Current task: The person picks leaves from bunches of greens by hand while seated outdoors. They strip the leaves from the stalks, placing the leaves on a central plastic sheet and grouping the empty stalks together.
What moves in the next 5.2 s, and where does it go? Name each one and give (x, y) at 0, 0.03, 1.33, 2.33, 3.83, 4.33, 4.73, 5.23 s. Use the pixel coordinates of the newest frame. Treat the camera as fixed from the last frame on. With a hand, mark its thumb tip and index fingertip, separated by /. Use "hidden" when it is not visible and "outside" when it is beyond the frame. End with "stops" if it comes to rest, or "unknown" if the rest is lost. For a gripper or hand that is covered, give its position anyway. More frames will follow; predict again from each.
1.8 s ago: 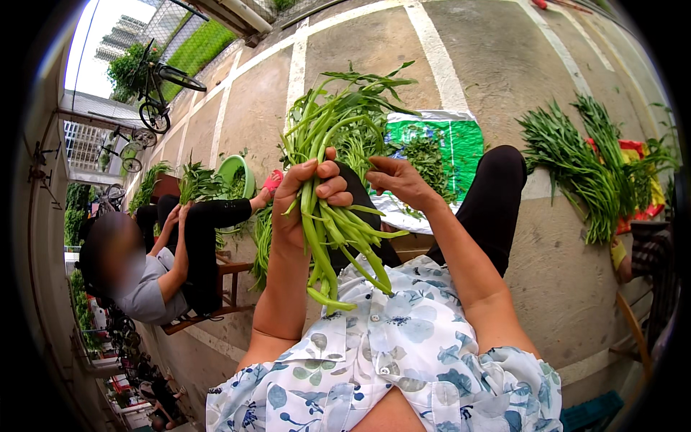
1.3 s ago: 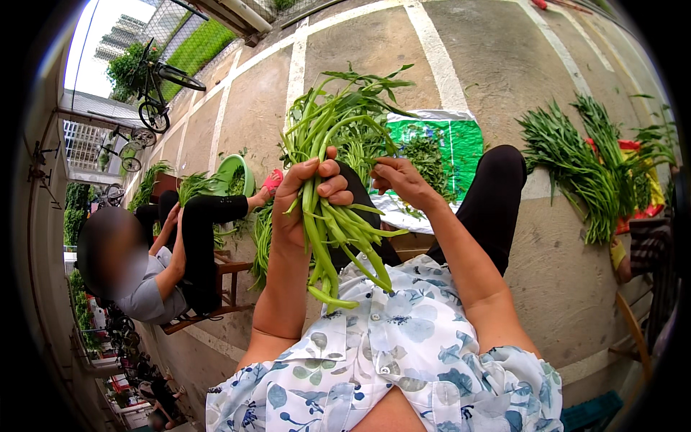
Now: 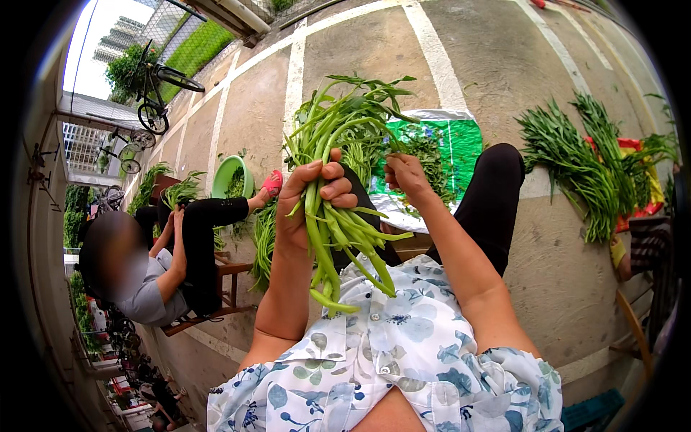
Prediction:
bunch of thin leafy green stalks: (326, 162) (326, 161) (334, 159) (448, 156) (415, 98) (432, 108) (439, 106) (423, 121)
left hand: (315, 163)/(335, 150) (315, 162)/(335, 150) (328, 151)/(341, 146) (429, 186)/(418, 164) (411, 153)/(410, 153) (419, 177)/(415, 170) (418, 185)/(414, 177) (423, 198)/(421, 191)
right hand: (387, 161)/(382, 169) (385, 165)/(381, 168) (393, 173)/(397, 165) (434, 166)/(436, 167) (447, 125)/(439, 110) (467, 96)/(459, 86) (482, 94)/(472, 82) (461, 97)/(452, 86)

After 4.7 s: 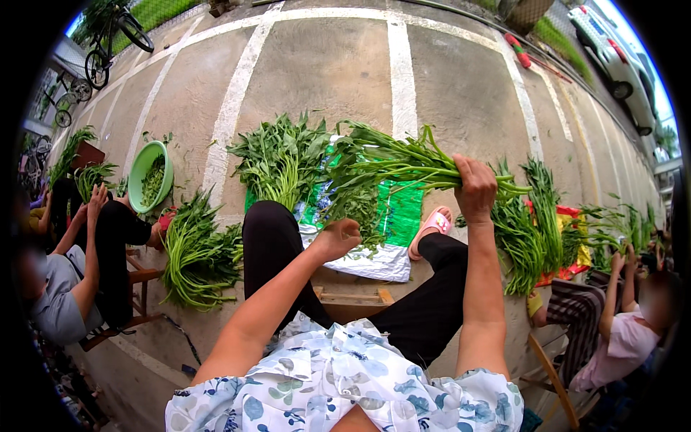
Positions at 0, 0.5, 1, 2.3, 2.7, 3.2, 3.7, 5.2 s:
bunch of thin leafy green stalks: (410, 170) (391, 192) (365, 152) (353, 210) (446, 147) (418, 149) (396, 198) (401, 196)
left hand: (359, 240)/(355, 227) (360, 251)/(358, 241) (367, 237)/(367, 227) (263, 203)/(275, 186) (243, 207)/(257, 184) (223, 216)/(234, 193) (224, 208)/(236, 185) (242, 164)/(258, 158)
right hand: (461, 172)/(458, 158) (445, 179)/(442, 167) (419, 170)/(412, 153) (460, 187)/(450, 172) (485, 158)/(478, 148) (421, 185)/(427, 183) (384, 234)/(396, 231) (383, 402)/(387, 401)

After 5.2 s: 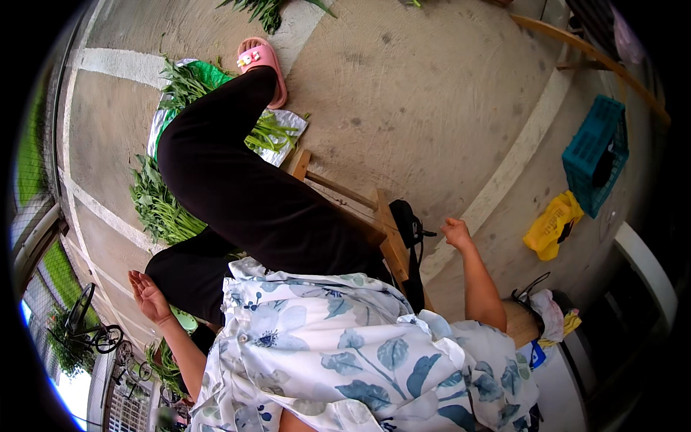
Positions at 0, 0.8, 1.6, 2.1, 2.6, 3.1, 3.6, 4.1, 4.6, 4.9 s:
left hand: (133, 287)/(129, 274) (139, 292)/(134, 278) (217, 272)/(216, 269) (230, 237)/(215, 251) (223, 246)/(214, 249) (202, 248)/(203, 247) (219, 234)/(216, 245) (204, 244)/(203, 243) (208, 230)/(210, 237) (217, 227)/(213, 232)
right hand: (440, 225)/(446, 217) (435, 209)/(439, 201) (266, 33)/(268, 13) (164, 99)/(159, 75) (165, 100)/(163, 76) (164, 100)/(167, 78) (164, 102)/(167, 81) (164, 101)/(168, 78) stops

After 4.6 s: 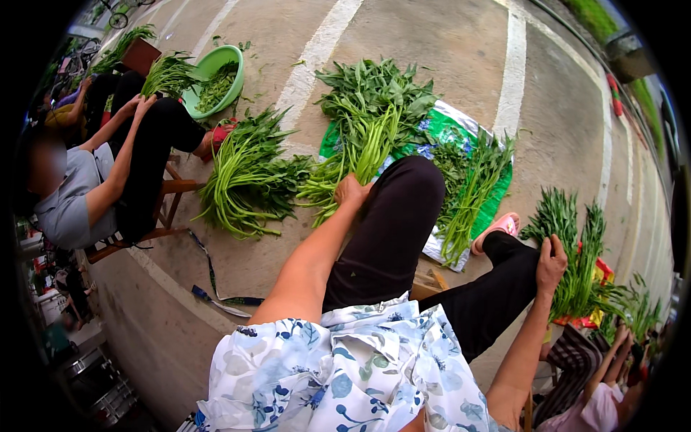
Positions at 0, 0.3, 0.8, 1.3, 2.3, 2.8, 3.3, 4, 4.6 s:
bunch of thick leafy green stalks: (367, 153) (371, 150) (374, 151) (371, 151) (378, 149) (376, 147) (373, 141) (373, 135) (379, 139)
left hand: (372, 184)/(355, 178) (368, 189)/(358, 180) (365, 185)/(360, 181) (369, 188)/(360, 184) (366, 183)/(357, 182) (363, 176)/(354, 169) (360, 168)/(362, 170) (361, 160)/(357, 153) (373, 173)/(363, 165)

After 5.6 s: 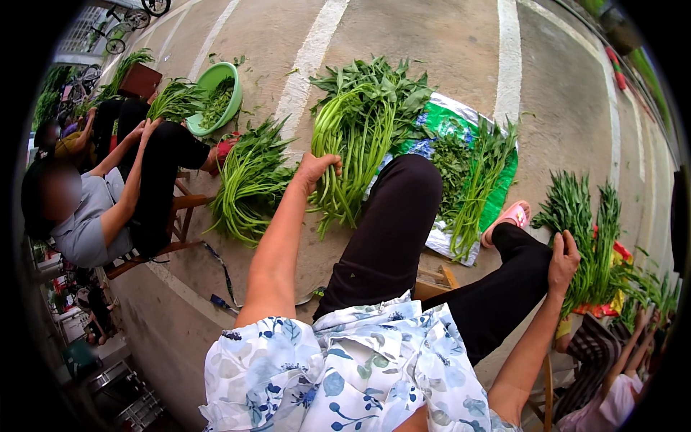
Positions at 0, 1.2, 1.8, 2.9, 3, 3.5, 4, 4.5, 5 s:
bunch of thick leafy green stalks: (348, 135) (439, 76) (435, 84) (457, 91) (457, 91) (462, 94) (462, 99) (481, 100) (480, 126)
left hand: (339, 157)/(339, 157) (452, 78)/(457, 75) (444, 101)/(442, 99) (466, 113)/(463, 112) (466, 113)/(463, 113) (472, 116)/(469, 115) (472, 120)/(469, 119) (495, 121)/(494, 117) (495, 154)/(496, 142)
right hand: (560, 236)/(565, 230) (546, 186)/(547, 186) (474, 205)/(473, 203) (472, 207)/(470, 201) (472, 203)/(473, 199) (478, 197)/(478, 195) (483, 188)/(486, 187) (509, 145)/(505, 142) (509, 145)/(493, 141)

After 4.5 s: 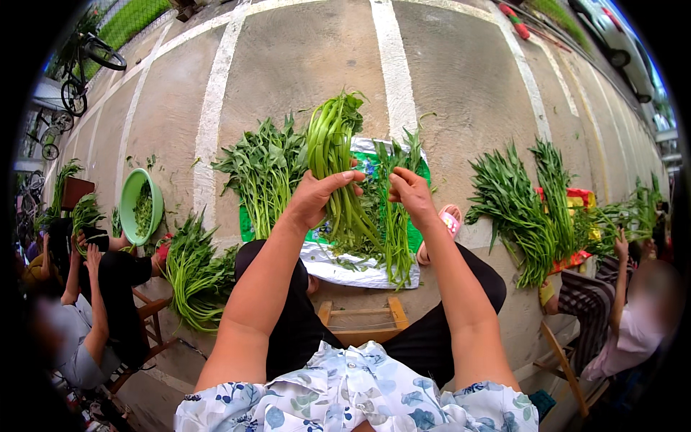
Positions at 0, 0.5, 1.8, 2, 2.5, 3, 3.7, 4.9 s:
bunch of thick leafy green stalks: (331, 157) (333, 190) (307, 178) (311, 181) (313, 183) (315, 186) (314, 184) (320, 179)
left hand: (351, 174)/(354, 164) (354, 215)/(355, 198) (323, 187)/(323, 178) (321, 185)/(321, 175) (319, 183)/(322, 173) (335, 191)/(334, 178) (334, 186)/(333, 176) (342, 189)/(341, 178)
right hand: (391, 175)/(391, 169) (370, 194)/(358, 192) (337, 204)/(335, 215) (375, 167)/(368, 178) (339, 212)/(336, 217) (357, 193)/(348, 193) (344, 218)/(349, 216) (367, 189)/(364, 190)

